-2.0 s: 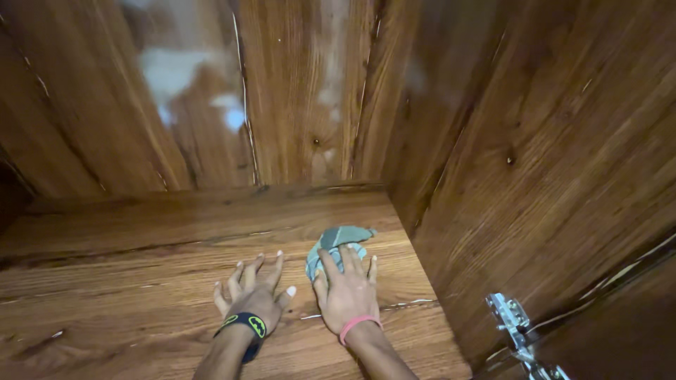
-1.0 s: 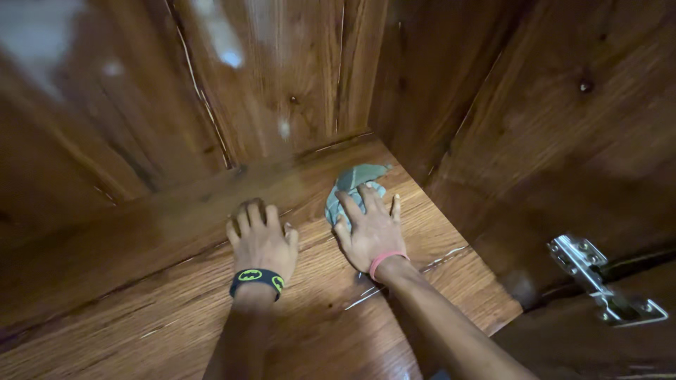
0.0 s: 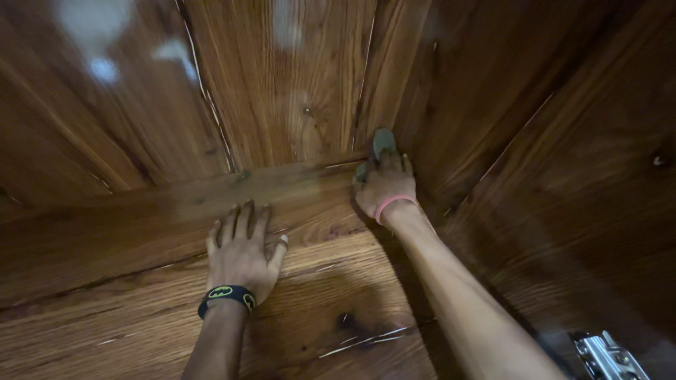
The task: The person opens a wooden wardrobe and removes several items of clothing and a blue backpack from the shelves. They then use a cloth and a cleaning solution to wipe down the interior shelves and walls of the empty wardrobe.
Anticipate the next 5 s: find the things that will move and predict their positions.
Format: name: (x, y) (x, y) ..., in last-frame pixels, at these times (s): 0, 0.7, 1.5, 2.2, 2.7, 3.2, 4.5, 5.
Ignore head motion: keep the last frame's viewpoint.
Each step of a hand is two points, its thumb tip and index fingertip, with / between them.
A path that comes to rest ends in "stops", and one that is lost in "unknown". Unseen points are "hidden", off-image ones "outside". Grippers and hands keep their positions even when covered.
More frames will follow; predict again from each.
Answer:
blue-green cleaning cloth: (380, 155) (375, 189) (373, 160) (389, 181) (378, 165) (392, 194) (392, 203) (384, 178)
right hand: (356, 178)/(371, 158) (344, 208)/(345, 180) (355, 170)/(364, 155) (377, 191)/(374, 167) (362, 175)/(368, 156) (368, 213)/(376, 183) (360, 223)/(370, 195) (355, 197)/(362, 169)

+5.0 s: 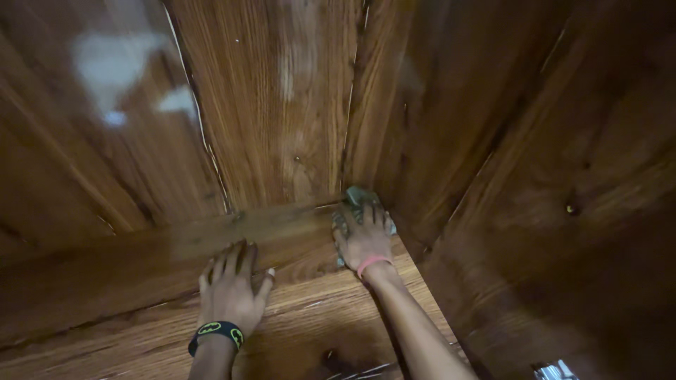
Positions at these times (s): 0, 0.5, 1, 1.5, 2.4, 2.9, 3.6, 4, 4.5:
blue-green cleaning cloth: (362, 213) (348, 209) (314, 224) (356, 208) (355, 208) (361, 220) (359, 216) (340, 211) (287, 228)
right hand: (336, 230)/(342, 205) (322, 225)/(329, 196) (292, 242)/(291, 219) (335, 216)/(339, 194) (339, 217)/(340, 197) (341, 234)/(345, 211) (341, 229)/(348, 208) (313, 221)/(323, 199) (268, 253)/(265, 229)

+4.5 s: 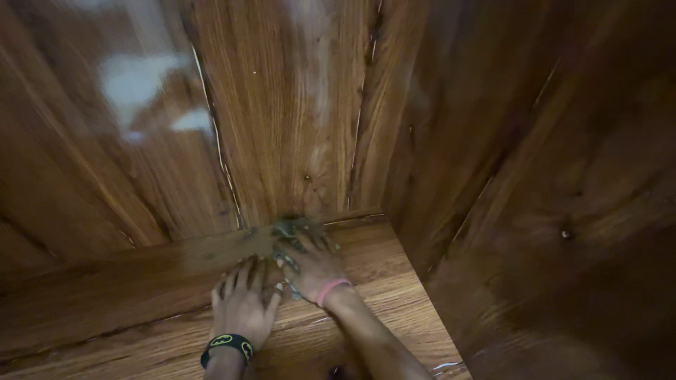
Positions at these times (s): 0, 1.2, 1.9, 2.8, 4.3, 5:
blue-green cleaning cloth: (297, 240) (376, 233) (371, 255) (398, 330) (399, 326) (383, 284)
left hand: (277, 288)/(260, 257) (279, 288)/(261, 257) (276, 288)/(256, 255) (290, 330)/(252, 301) (288, 326)/(263, 296) (291, 325)/(267, 296)
right hand: (279, 265)/(275, 241) (352, 245)/(360, 220) (351, 273)/(357, 247) (376, 356)/(377, 318) (375, 350)/(376, 315) (360, 302)/(363, 275)

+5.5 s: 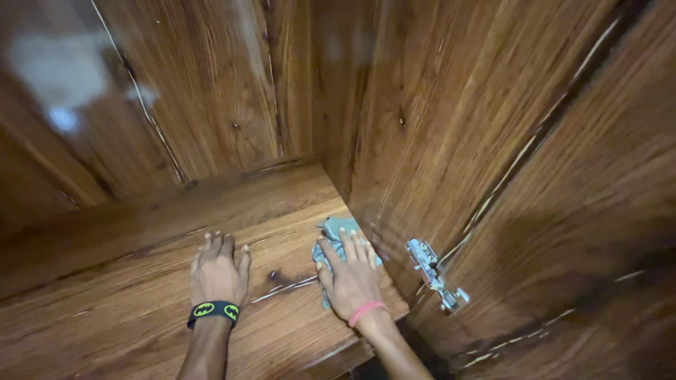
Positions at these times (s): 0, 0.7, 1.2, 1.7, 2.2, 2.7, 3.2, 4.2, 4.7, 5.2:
blue-green cleaning cloth: (341, 244) (326, 216) (314, 221) (314, 260) (319, 282) (326, 267) (328, 228) (350, 270) (343, 251) (347, 259)
left hand: (246, 250)/(228, 235) (258, 254)/(222, 235) (257, 257)/(222, 237) (257, 256)/(236, 243) (274, 270)/(236, 243) (269, 271)/(238, 245) (266, 270)/(240, 245) (275, 280)/(241, 251) stops
right hand: (321, 266)/(323, 238) (307, 233)/(308, 210) (293, 241)/(296, 215) (291, 284)/(293, 255) (295, 309)/(297, 276) (305, 293)/(304, 262) (309, 245)/(308, 221) (328, 292)/(333, 262) (327, 267)/(335, 242) (332, 279)/(328, 252)

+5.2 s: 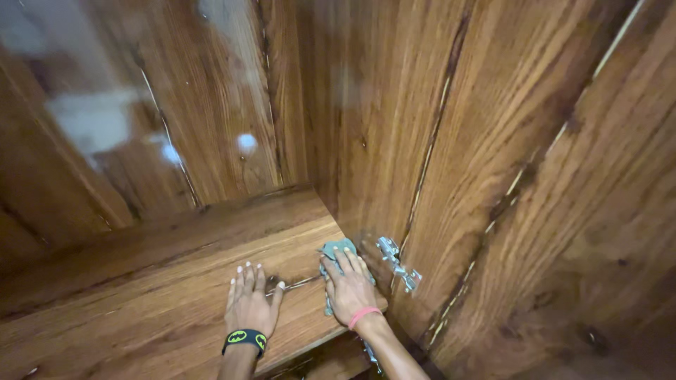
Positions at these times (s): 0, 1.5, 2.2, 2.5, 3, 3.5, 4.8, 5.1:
blue-green cleaning cloth: (341, 263) (358, 283) (351, 271) (352, 275) (353, 277) (347, 279) (316, 294) (315, 296)
left hand: (281, 285)/(257, 263) (299, 300)/(267, 268) (298, 300)/(267, 273) (290, 296)/(267, 272) (289, 297)/(263, 273) (282, 293)/(257, 276) (273, 295)/(262, 272) (273, 297)/(260, 273)
right hand: (329, 280)/(325, 258) (351, 303)/(339, 283) (342, 290)/(333, 270) (339, 293)/(334, 272) (341, 299)/(335, 276) (328, 297)/(326, 274) (299, 319)/(294, 294) (302, 319)/(295, 295)

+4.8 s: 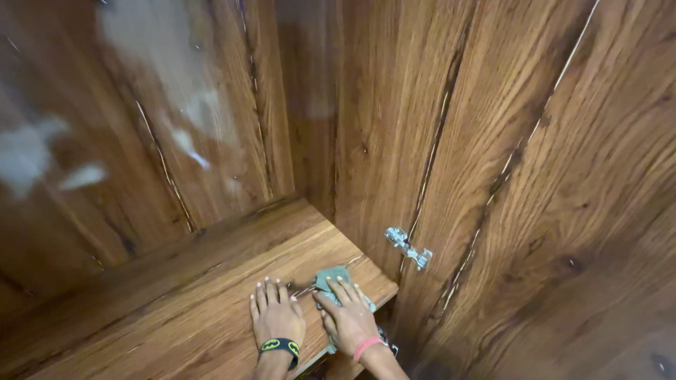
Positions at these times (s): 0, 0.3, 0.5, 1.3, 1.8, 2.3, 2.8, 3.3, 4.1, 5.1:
blue-green cleaning cloth: (337, 290) (337, 292) (350, 278) (356, 275) (349, 283) (316, 308) (303, 308) (301, 297) (297, 288) (269, 257)
left hand: (293, 299)/(277, 280) (294, 301)/(277, 281) (294, 299)/(276, 279) (293, 299)/(277, 277) (288, 298)/(278, 280) (287, 305)/(268, 278) (267, 307)/(263, 287) (266, 304)/(248, 282) (256, 301)/(231, 279) (239, 291)/(222, 270)
right hand: (325, 316)/(316, 294) (329, 315)/(318, 294) (340, 296)/(331, 277) (345, 293)/(338, 272) (337, 303)/(331, 283) (302, 337)/(293, 312) (288, 338)/(281, 314) (285, 319)/(281, 298) (284, 313)/(277, 291) (258, 277)/(250, 261)

